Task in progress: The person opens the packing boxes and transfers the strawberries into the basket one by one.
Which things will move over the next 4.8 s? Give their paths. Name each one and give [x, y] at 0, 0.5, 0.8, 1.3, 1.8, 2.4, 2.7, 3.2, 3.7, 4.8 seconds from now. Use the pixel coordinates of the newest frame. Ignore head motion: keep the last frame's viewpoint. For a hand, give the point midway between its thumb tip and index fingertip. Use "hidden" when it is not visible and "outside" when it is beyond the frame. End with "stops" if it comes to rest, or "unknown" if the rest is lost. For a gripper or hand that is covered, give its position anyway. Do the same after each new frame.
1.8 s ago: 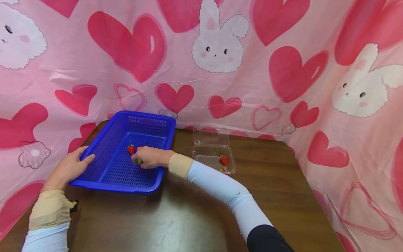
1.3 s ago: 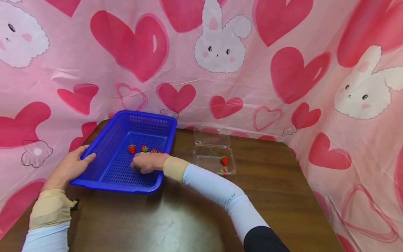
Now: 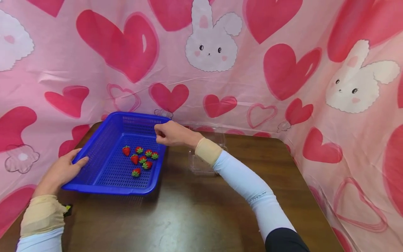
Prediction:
right hand: [159, 138] [191, 137] [204, 148] [213, 159] [216, 160] [213, 159] [210, 157] [208, 156] [205, 140] [155, 140]

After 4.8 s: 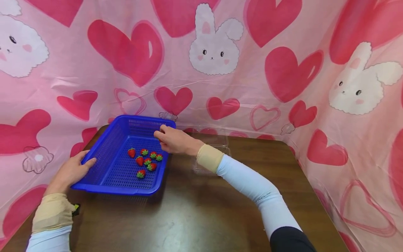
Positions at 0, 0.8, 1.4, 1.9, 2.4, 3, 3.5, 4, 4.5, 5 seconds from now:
right hand: [159, 142] [143, 170] [140, 177] [139, 173] [143, 156] [169, 142] [198, 143] [216, 159] [219, 170] [218, 173]

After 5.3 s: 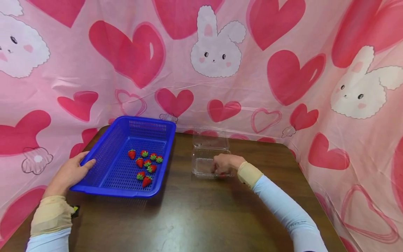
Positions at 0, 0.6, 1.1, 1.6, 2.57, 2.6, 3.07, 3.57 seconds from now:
red strawberry with green leaves: [221, 174] [216, 162] [206, 150] [185, 145] [132, 172] [132, 172] [129, 178] hidden
right hand: [216, 175] [211, 163] [201, 153] [178, 150] [129, 180] [128, 180] [127, 187] unknown

